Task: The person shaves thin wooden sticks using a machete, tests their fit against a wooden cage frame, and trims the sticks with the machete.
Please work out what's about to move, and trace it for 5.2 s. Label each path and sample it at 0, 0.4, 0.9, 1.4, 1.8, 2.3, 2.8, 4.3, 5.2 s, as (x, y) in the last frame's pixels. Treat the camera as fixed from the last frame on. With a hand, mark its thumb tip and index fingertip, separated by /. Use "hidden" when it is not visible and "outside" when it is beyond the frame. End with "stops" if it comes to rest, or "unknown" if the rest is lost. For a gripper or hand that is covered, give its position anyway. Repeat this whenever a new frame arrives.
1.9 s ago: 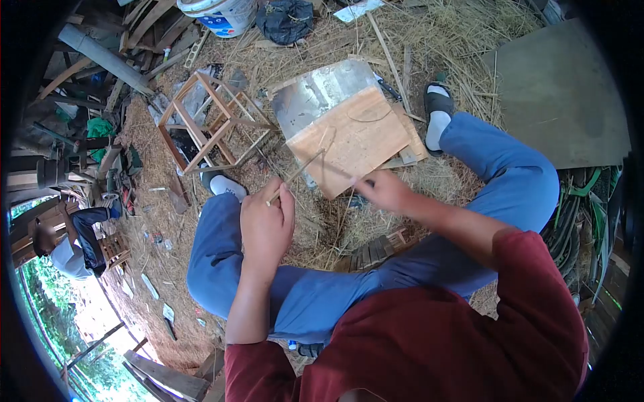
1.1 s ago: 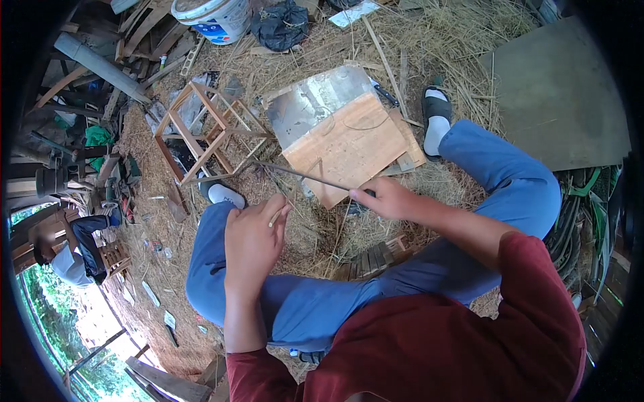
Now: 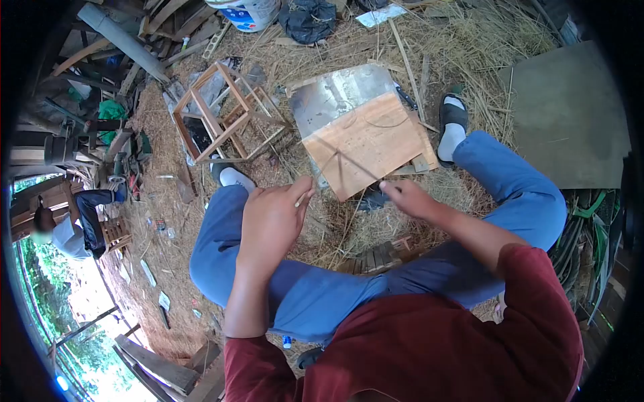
machete with black handle: (357, 166) (356, 162) (352, 168) (352, 167) (357, 162) (346, 172) (347, 166) (348, 83) (322, 86)
thin wooden stick: (316, 179) (320, 172) (316, 170) (315, 171) (314, 168) (308, 164) (314, 161) (317, 147) (332, 113)
left hand: (309, 195)/(303, 193) (310, 193)/(303, 191) (309, 187)/(301, 188) (306, 183)/(298, 183) (305, 178)/(299, 176) (300, 168)/(296, 180) (303, 165)/(297, 176) (317, 144)/(324, 140) (339, 123)/(336, 116)
right hand: (380, 189)/(387, 198) (386, 186)/(394, 199) (380, 191)/(389, 206) (378, 192)/(387, 205) (383, 184)/(392, 199) (371, 195)/(380, 208) (377, 191)/(389, 205) (378, 110)/(389, 158) (367, 133)/(376, 173)

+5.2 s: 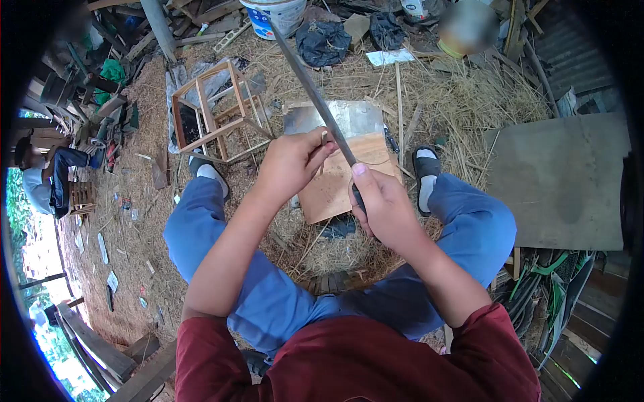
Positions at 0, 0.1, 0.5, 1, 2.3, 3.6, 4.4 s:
machete with black handle: (327, 116) (325, 117) (325, 117) (318, 119) (310, 129) (297, 131) (298, 130)
thin wooden stick: (325, 141) (324, 142) (326, 142) (323, 143) (325, 161) hidden hidden
left hand: (329, 151)/(328, 144) (328, 151)/(328, 143) (328, 153)/(328, 144) (325, 154)/(325, 146) (314, 151)/(329, 141) (321, 152)/(322, 163) (322, 151)/(324, 162)
right hand: (355, 167)/(353, 204) (352, 168)/(353, 204) (354, 162)/(351, 199) (347, 168)/(347, 203) (342, 180)/(337, 197) (332, 194)/(345, 213) (333, 193)/(345, 215)

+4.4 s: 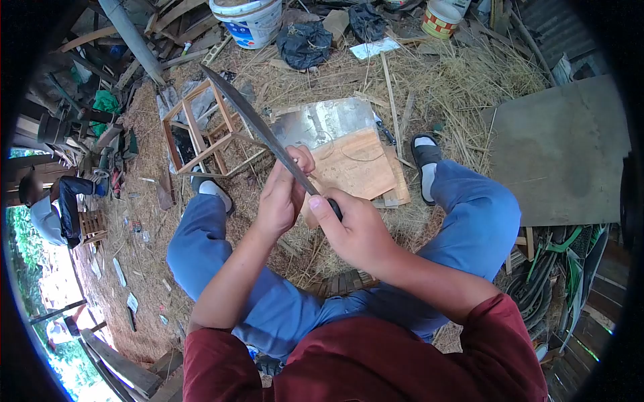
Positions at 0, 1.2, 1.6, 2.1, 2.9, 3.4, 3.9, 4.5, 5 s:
machete with black handle: (272, 143) (281, 143) (287, 136) (290, 150) (320, 175) (296, 162) (297, 150) (283, 142) (286, 136)
thin wooden stick: hidden (304, 173) (308, 174) (313, 185) (316, 186) (313, 191) (314, 189) (308, 164) (311, 166)
left hand: (297, 161)/(302, 171) (295, 162)/(310, 170) (293, 157)/(311, 170) (185, 146)/(191, 94) (385, 98)/(379, 59) (382, 66)/(368, 31) (266, 177)/(264, 160) (311, 175)/(314, 168) (310, 176)/(312, 167)
right hand: (313, 202)/(332, 220) (320, 197)/(331, 220) (329, 189)/(332, 216) (337, 201)/(347, 222) (339, 201)/(348, 216) (338, 204)/(352, 225) (337, 200)/(348, 216) (334, 201)/(343, 217) (336, 200)/(346, 221)

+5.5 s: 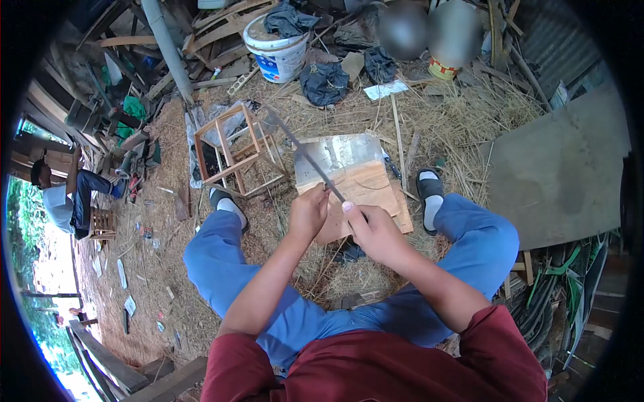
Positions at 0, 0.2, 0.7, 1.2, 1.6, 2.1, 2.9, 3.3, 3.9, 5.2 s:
machete with black handle: (315, 166) (319, 178) (313, 183) (312, 180) (317, 176) (310, 189) (323, 197) (332, 210) (331, 209) (382, 182)
thin wooden stick: (327, 189) (328, 194) (321, 201) (317, 200) (327, 191) (310, 193) (310, 193) (318, 210) (319, 208) (331, 185)
left hand: (325, 194)/(331, 184) (330, 198)/(334, 189) (326, 201)/(331, 192) (328, 202)/(325, 193) (301, 195)/(299, 187) (302, 198)/(310, 186) (302, 194)/(310, 186) (315, 209)/(323, 200) (318, 193)/(313, 189) (272, 173)/(271, 171)
right hand: (347, 205)/(347, 222) (346, 213)/(353, 231) (342, 217)/(347, 231) (340, 212)/(345, 230) (344, 206)/(350, 226) (329, 212)/(339, 228) (332, 210)/(342, 225) (338, 218)/(348, 232) (338, 218)/(348, 232) (386, 197)/(380, 218)

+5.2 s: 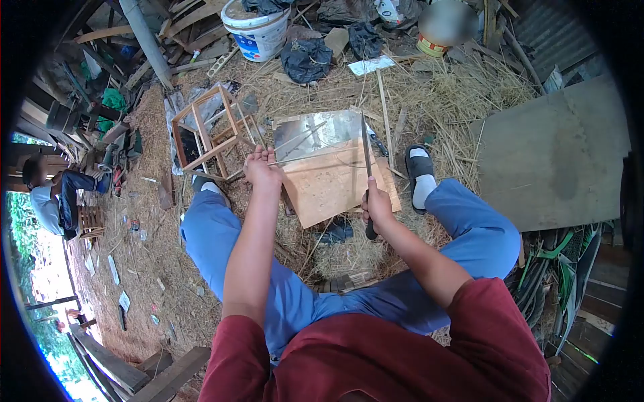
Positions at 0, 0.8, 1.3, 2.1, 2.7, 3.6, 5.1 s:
machete with black handle: (367, 161) (370, 162) (358, 159) (311, 168) (315, 162) (308, 178) (274, 172)
thin wooden stick: (314, 165) (315, 165) (296, 172) (263, 163) (277, 167) (275, 191) (258, 169)
left hand: (252, 155)/(251, 153) (250, 159)/(249, 166) (231, 148)/(239, 146) (244, 147)/(245, 143) (253, 153)/(261, 145) (260, 177)/(270, 179) (189, 158)/(202, 157)
right hand: (372, 177)/(366, 199) (374, 179)/(368, 200) (364, 178)/(359, 200) (324, 190)/(324, 214) (327, 183)/(327, 208) (320, 196)/(325, 219) (276, 200)/(280, 204)

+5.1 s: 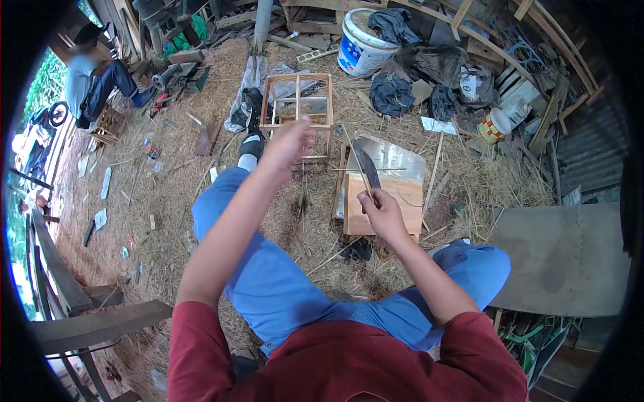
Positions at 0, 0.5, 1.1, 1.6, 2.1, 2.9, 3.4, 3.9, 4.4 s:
machete with black handle: (370, 173) (372, 170) (374, 157) (371, 155) (374, 183) (380, 180) stops
thin wooden stick: (358, 164) (349, 161) (358, 138) (374, 123) (371, 119) (426, 145) (424, 125) (420, 133) (412, 147)
wooden cage frame: (298, 116) (298, 113) (289, 105) (257, 124) (287, 159) (319, 172) (330, 163) (345, 183) (343, 171)
left hand: (308, 119)/(311, 125) (312, 126)/(293, 120) (276, 83)/(272, 80) (144, 93)/(171, 85) (171, 85)/(213, 86) (203, 80)/(265, 92) (203, 110)/(275, 105) (210, 142)/(291, 136) (216, 128)/(289, 125)
right hand: (361, 196)/(360, 201) (358, 192)/(353, 192) (369, 171)/(362, 171) (374, 165)/(371, 156) (375, 173)/(376, 166) (407, 180)/(400, 187) (402, 169)/(399, 175) (407, 170)/(403, 172) (400, 171)/(396, 166)

